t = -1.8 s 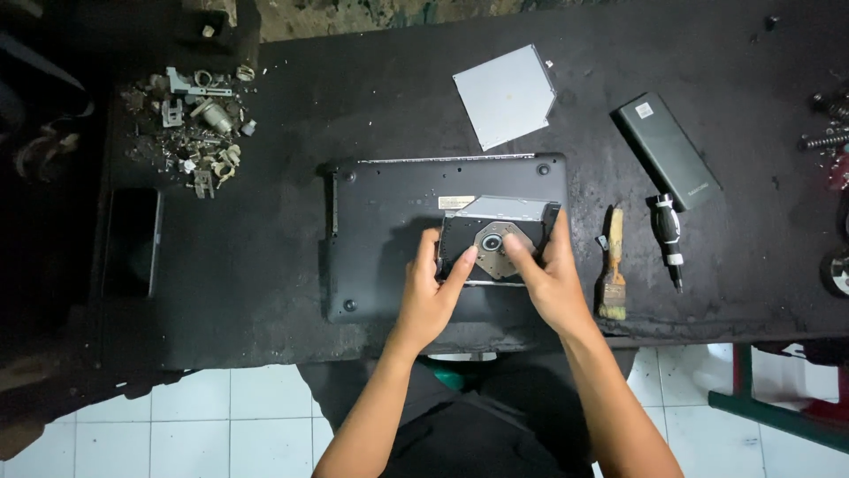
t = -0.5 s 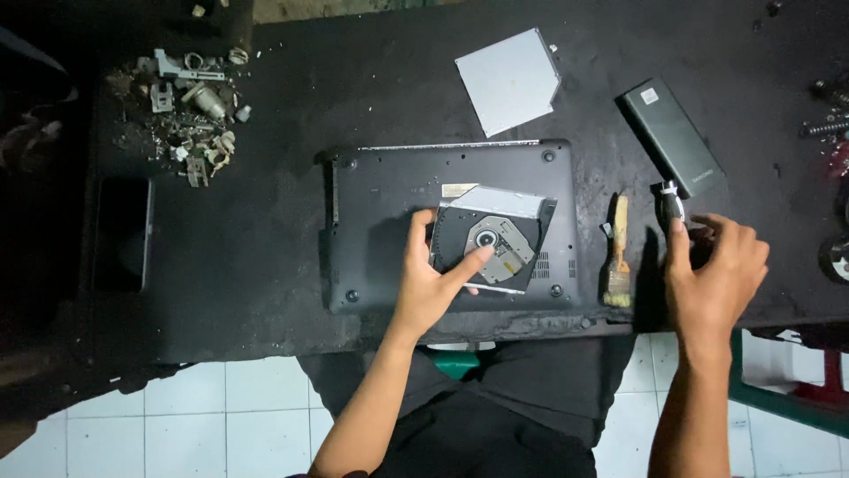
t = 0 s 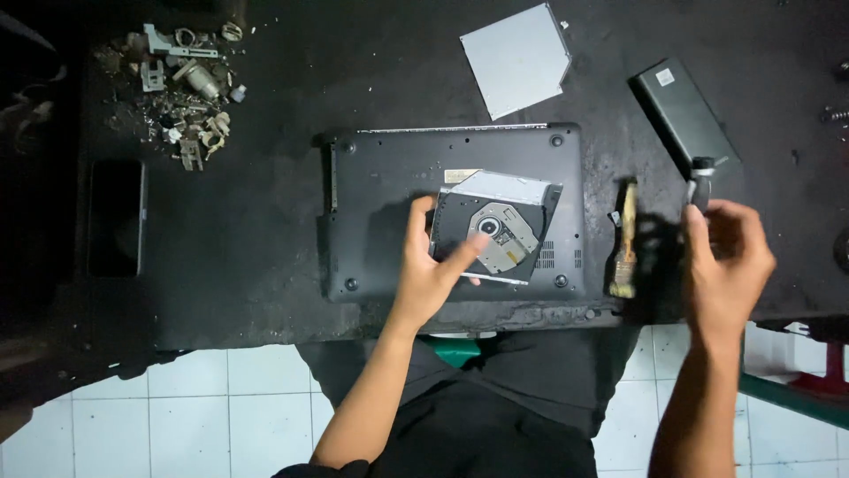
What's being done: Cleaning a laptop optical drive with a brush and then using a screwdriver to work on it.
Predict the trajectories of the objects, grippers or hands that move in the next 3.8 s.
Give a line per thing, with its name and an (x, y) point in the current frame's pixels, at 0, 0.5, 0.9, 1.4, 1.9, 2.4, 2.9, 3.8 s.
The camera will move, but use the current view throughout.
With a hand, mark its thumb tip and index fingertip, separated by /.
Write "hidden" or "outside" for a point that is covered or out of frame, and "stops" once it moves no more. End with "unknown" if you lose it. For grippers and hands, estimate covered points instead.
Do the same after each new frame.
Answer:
black and white screwdriver: (698, 202) (584, 208) (575, 209) stops
right hand: (695, 210)/(704, 208) (584, 210)/(648, 189) (567, 211)/(634, 205) (565, 209)/(629, 199) (567, 207)/(632, 198) (567, 207)/(631, 198) stops

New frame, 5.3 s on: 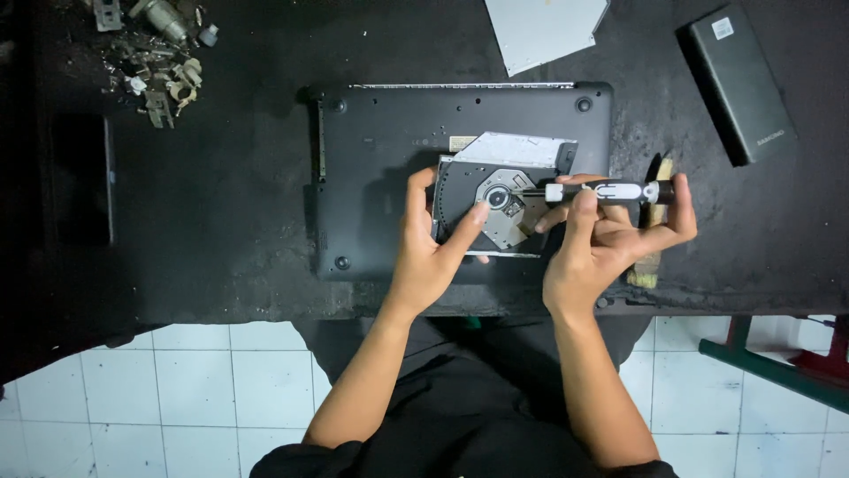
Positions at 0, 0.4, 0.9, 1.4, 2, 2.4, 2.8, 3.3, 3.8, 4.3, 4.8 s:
left hand: (483, 212)/(459, 180) (464, 201)/(453, 175) stops

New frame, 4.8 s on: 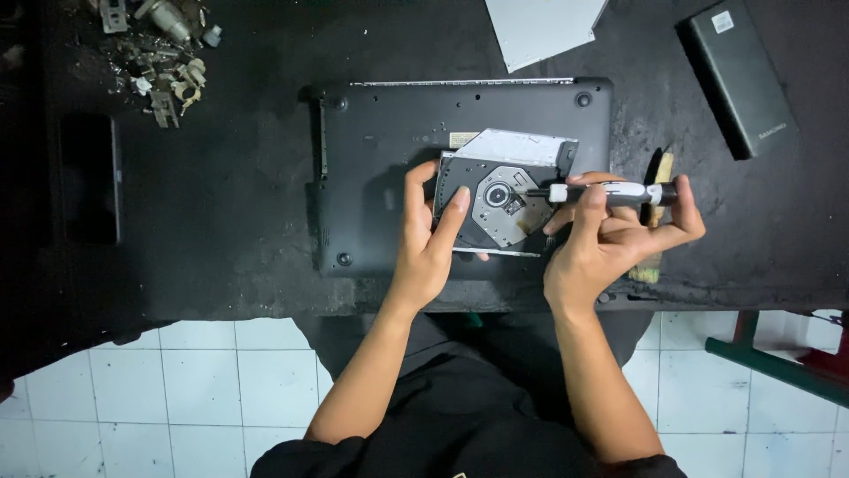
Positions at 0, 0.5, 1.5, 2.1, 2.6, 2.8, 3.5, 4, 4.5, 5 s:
left hand: (463, 197)/(453, 170) (465, 199)/(454, 172) (462, 199)/(454, 171) (463, 200)/(452, 172) (463, 200)/(452, 173) (462, 199)/(454, 173) (463, 199)/(452, 171) (478, 206)/(449, 172) stops
right hand: (607, 186)/(668, 188) (596, 186)/(658, 189) (602, 187)/(664, 192) (601, 186)/(661, 191) (602, 189)/(663, 195) (601, 190)/(662, 192) (620, 188)/(690, 193) (594, 193)/(672, 193) (596, 191)/(664, 190) (600, 190)/(663, 192)

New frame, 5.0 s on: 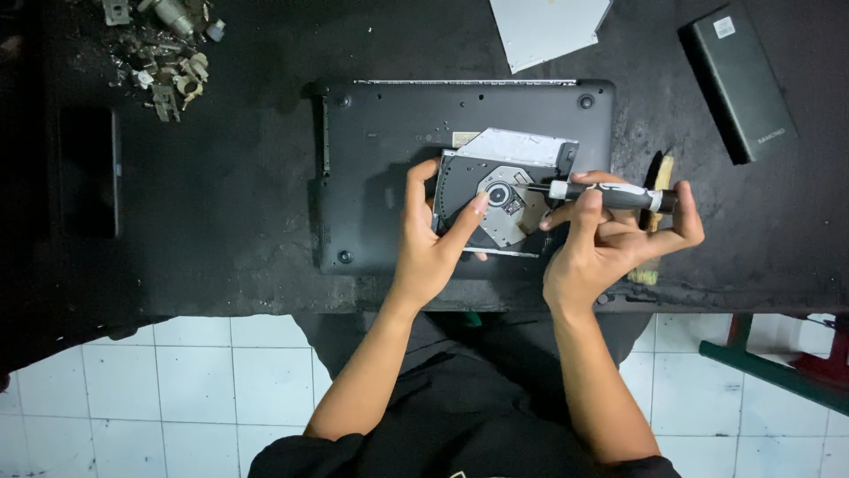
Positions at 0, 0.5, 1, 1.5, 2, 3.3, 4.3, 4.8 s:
right hand: (604, 191)/(667, 193) (588, 190)/(656, 189) stops

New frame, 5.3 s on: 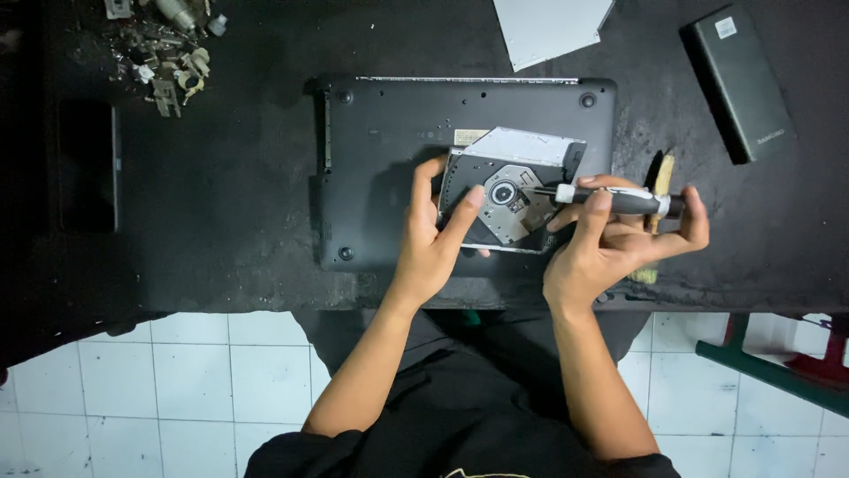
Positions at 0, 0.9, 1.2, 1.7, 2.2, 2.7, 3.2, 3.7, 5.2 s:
black and white screwdriver: (612, 199) (598, 187) (599, 190) (597, 194) (590, 203) (603, 180) (559, 198) (562, 194) (638, 192)
left hand: (478, 196)/(467, 163) (471, 187)/(470, 161) (459, 188)/(464, 174) (467, 191)/(464, 170) (472, 187)/(468, 175) (470, 189)/(470, 182) (475, 191)/(470, 168) (477, 188)/(473, 170) (467, 190)/(462, 161)
right hand: (609, 188)/(674, 194) (604, 173)/(606, 169) (607, 172)/(610, 171) (600, 176)/(609, 178) (584, 183)/(596, 185) (604, 159)/(610, 156) (548, 188)/(560, 182) (556, 183)/(566, 181) (655, 189)/(640, 182)

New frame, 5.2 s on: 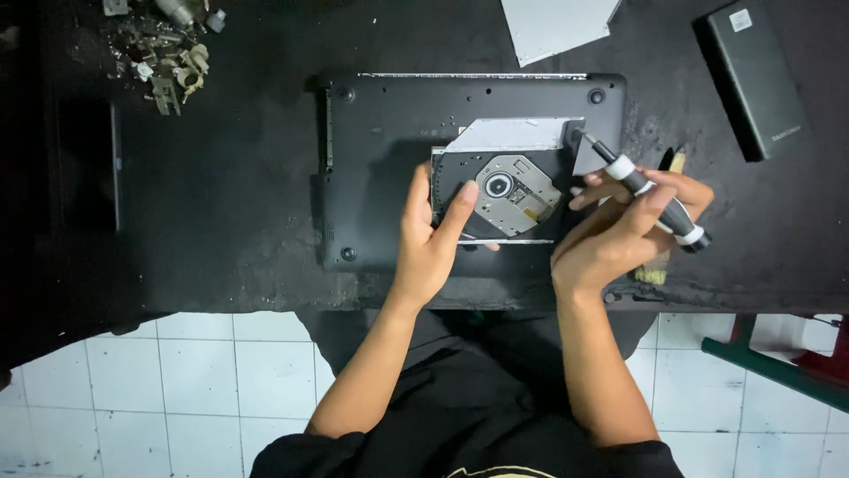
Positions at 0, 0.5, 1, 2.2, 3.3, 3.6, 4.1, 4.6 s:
laptop optical drive: (504, 181) (500, 177) (505, 178) (490, 178) (492, 179) (487, 175) (496, 181) (491, 174)
black and white screwdriver: (649, 194) (632, 206) (630, 213) (596, 229) stops
left hand: (471, 191)/(466, 161) (475, 193)/(458, 160) (472, 197)/(456, 170) (479, 193)/(447, 158) (480, 192)/(450, 158) (475, 188)/(446, 157) (487, 195)/(457, 160) (477, 189)/(447, 154)
right hand: (666, 192)/(650, 183) (638, 191)/(618, 186) (640, 203)/(632, 197) (596, 215)/(587, 217) (594, 209)/(594, 223) (596, 207)/(599, 221) (585, 206)/(584, 213) (596, 205)/(591, 220)

